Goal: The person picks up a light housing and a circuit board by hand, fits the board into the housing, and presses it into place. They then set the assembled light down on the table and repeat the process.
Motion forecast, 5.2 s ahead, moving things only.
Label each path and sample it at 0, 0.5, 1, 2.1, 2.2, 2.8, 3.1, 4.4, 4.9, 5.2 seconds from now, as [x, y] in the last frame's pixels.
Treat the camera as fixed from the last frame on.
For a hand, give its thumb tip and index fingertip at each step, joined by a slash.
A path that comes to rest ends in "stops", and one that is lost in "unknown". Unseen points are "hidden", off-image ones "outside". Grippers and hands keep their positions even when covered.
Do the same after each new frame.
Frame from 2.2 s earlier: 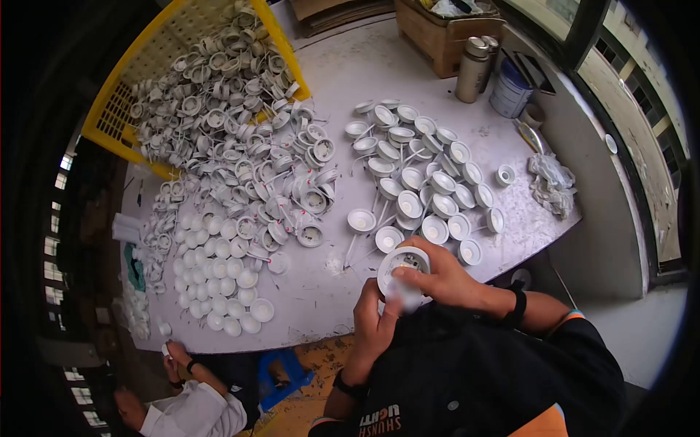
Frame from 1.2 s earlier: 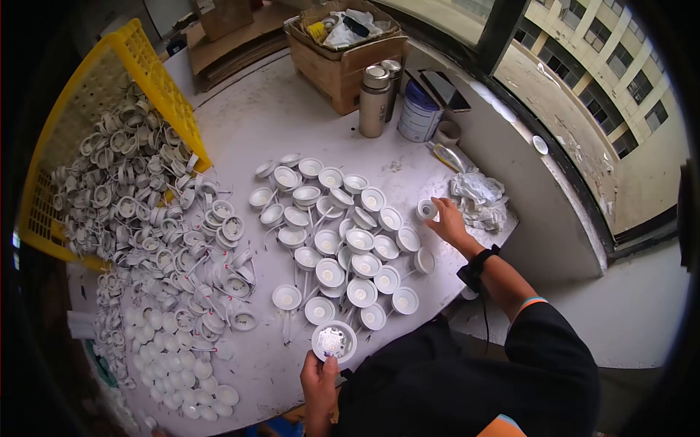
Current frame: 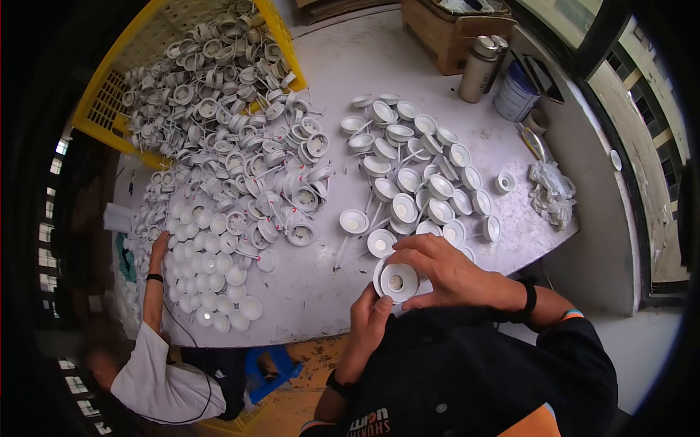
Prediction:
white round light housing with LED board: [394, 279] [405, 290] [400, 293] [362, 187] stops
white round light housing with LED board: [318, 178] [318, 178] [318, 178] [318, 178] [318, 178] [324, 179] [315, 159] [416, 296] [412, 283] [395, 278]
small white reflector cup: [399, 282] [405, 291] [400, 293] [362, 187] stops
left hand: [388, 296]/[390, 277] [394, 300]/[397, 289] [390, 295]/[389, 288] [361, 187]/[353, 198] [362, 187]/[353, 195] [326, 178]/[331, 170] [308, 158]/[305, 154] [406, 318]/[398, 298] [402, 299]/[400, 289] [387, 283]/[389, 278]
right hand: [410, 302]/[394, 260] [408, 287]/[396, 264] [405, 287]/[394, 265] [417, 253]/[411, 244] [417, 252]/[411, 243] [417, 251]/[411, 243] [418, 249]/[412, 242] [414, 282]/[403, 264] [400, 292]/[400, 271] [456, 220]/[447, 216]

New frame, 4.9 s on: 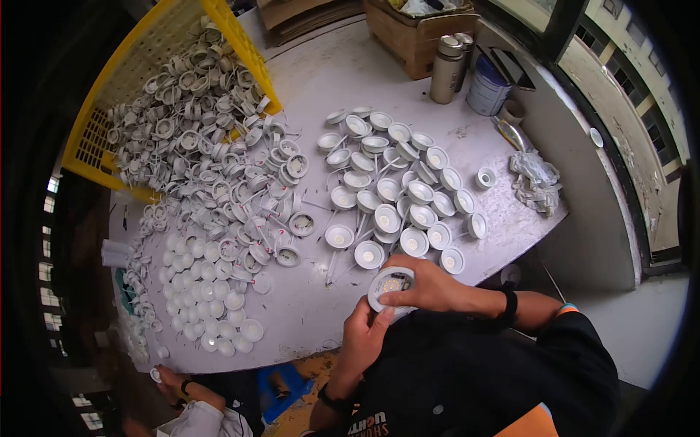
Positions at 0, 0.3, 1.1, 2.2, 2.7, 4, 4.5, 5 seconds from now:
white round light housing with LED board: [393, 291] [379, 288] [387, 277] [396, 286] [393, 292] [365, 281] [366, 269] [366, 269]
white round light housing with LED board: [288, 256] [288, 256] [288, 256] [288, 256] [288, 256] [288, 256] [290, 256] [292, 301]
small white reflector cup: [486, 177] [486, 177] [488, 175] [397, 287] [394, 292] [365, 282] [366, 269] [366, 269]
left hand: [388, 307]/[386, 297] [373, 293]/[375, 288] [378, 287]/[379, 282] [386, 299]/[388, 291] [386, 298]/[383, 289] [361, 287]/[356, 285] [290, 263]/[283, 261] [283, 300]/[276, 296]
right hand: [384, 301]/[383, 280] [433, 224]/[425, 221] [483, 186]/[491, 168] [406, 288]/[392, 257] [402, 287]/[387, 266] [414, 267]/[407, 256] [408, 262]/[401, 250] [398, 274]/[388, 262]

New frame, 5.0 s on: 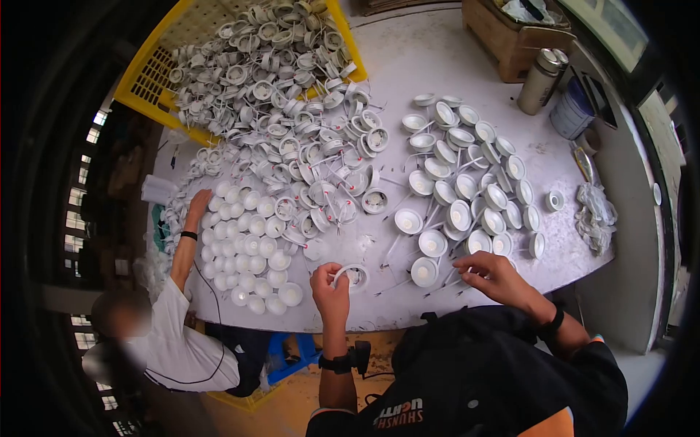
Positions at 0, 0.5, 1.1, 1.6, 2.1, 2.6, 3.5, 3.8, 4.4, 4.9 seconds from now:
white round light housing with LED board: [351, 277] [455, 286] [464, 281] [458, 268] [463, 260] [469, 275] [461, 285] [429, 250] [394, 173] [393, 170]
small white reflector cup: [555, 200] [555, 200] [555, 200] [557, 200] [561, 199] [477, 275] [460, 285] [429, 250] [394, 173] [393, 170]
left hand: [339, 273]/[332, 268] [432, 304]/[430, 277] [449, 297]/[447, 287] [442, 281]/[444, 278] [449, 274]/[450, 271] [445, 281]/[456, 281] [452, 286]/[447, 279] [421, 258]/[425, 257] [390, 173]/[382, 174] [375, 185]/[367, 179]
right hand: [467, 275]/[460, 261] [451, 287]/[445, 275] [452, 292]/[451, 269] [552, 209]/[563, 195] [555, 205]/[567, 194] [477, 297]/[479, 247] [465, 282]/[460, 261] [471, 269]/[465, 249] [485, 260]/[479, 250] [483, 259]/[477, 249]

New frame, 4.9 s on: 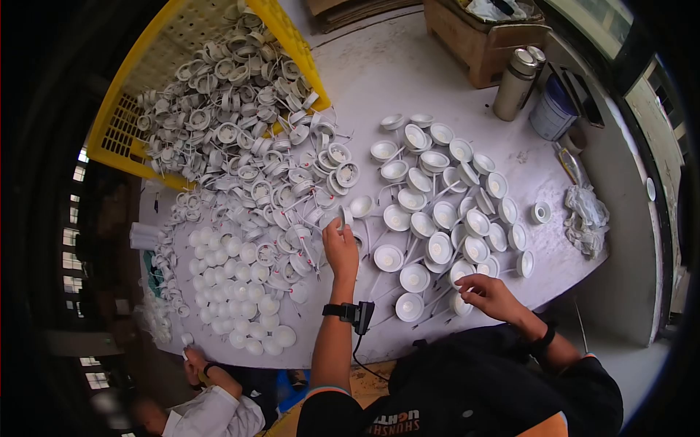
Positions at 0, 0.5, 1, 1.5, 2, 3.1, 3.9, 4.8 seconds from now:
white round light housing with LED board: hidden [348, 255] [394, 346] [441, 354] [455, 333] [439, 313] [445, 336] [445, 337]
small white reflector cup: [541, 212] [541, 212] [541, 212] [541, 212] [541, 212] [546, 211] [445, 335] [445, 337]
left hand: [348, 228]/[339, 221] [338, 254]/[330, 248] [385, 334]/[378, 330] [424, 360]/[428, 346] [444, 341]/[443, 334] [429, 319]/[432, 313] [430, 338]/[436, 329] [437, 335]/[435, 324]
right hand: [464, 295]/[458, 284] [460, 309]/[454, 298] [417, 350]/[408, 327] [437, 352]/[433, 334] [445, 343]/[444, 318] [543, 215]/[548, 206] [456, 336]/[450, 305] [452, 328]/[439, 310]

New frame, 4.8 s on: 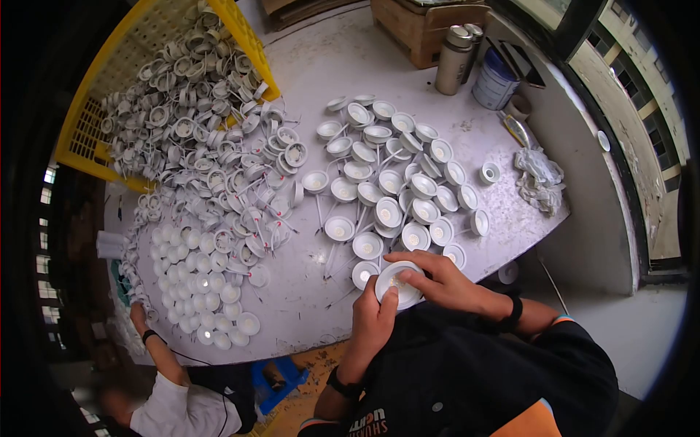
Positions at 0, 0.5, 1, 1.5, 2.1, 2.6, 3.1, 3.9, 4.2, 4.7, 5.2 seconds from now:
white round light housing with LED board: [399, 285] [383, 260] [345, 213] stops
white round light housing with LED board: [295, 193] [295, 193] [295, 193] [296, 193] [296, 206] [278, 213] [353, 266] [386, 291] [392, 276] [366, 271] [376, 268]
small white reflector cup: [399, 285] [383, 260] [345, 213] stops
left hand: [392, 287]/[389, 279] [372, 267]/[367, 262] [339, 213]/[332, 216] [299, 201]/[288, 198] [300, 215]/[295, 211] [282, 225]/[278, 218] [360, 294]/[361, 285] [379, 310]/[378, 296] [383, 288]/[386, 285] [363, 278]/[364, 278] [373, 276]/[376, 275]
right hand: [405, 275]/[388, 259] [401, 260]/[391, 247] [412, 251]/[404, 245] [405, 251]/[397, 244] [404, 252]/[398, 244] [403, 263]/[395, 254] [357, 259]/[342, 243] [377, 305]/[373, 287] [388, 286]/[379, 258] [488, 183]/[498, 162] [492, 178]/[500, 162]

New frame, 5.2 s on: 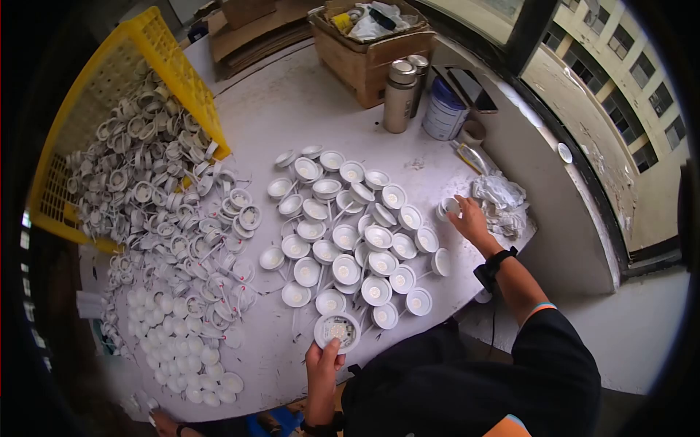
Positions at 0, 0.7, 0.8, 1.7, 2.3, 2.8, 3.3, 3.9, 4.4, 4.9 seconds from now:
white round light housing with LED board: [337, 332] [349, 331] [352, 334] [361, 347] [359, 350] [352, 347] [358, 312] [322, 236] [317, 234] [317, 234]
small white reflector cup: [451, 206] [361, 329] [356, 338] [361, 347] [359, 350] [352, 347] [358, 311] [322, 236] [317, 234] [317, 234]
left hand: [335, 340]/[339, 337] [333, 343]/[348, 337] [335, 347]/[349, 337] [351, 353]/[352, 345] [349, 348]/[349, 344] [331, 344]/[339, 337] [352, 323]/[346, 317] [319, 239]/[307, 239] [256, 306]/[256, 304] [237, 308]/[237, 315]
right hand: [450, 215]/[456, 197] [380, 340]/[367, 322] [374, 353]/[358, 337] [366, 348]/[348, 328] [363, 347]/[349, 331] [364, 346]/[351, 326] [366, 313]/[359, 291] [384, 294]/[378, 284] [376, 306]/[370, 294] [383, 324]/[376, 314]

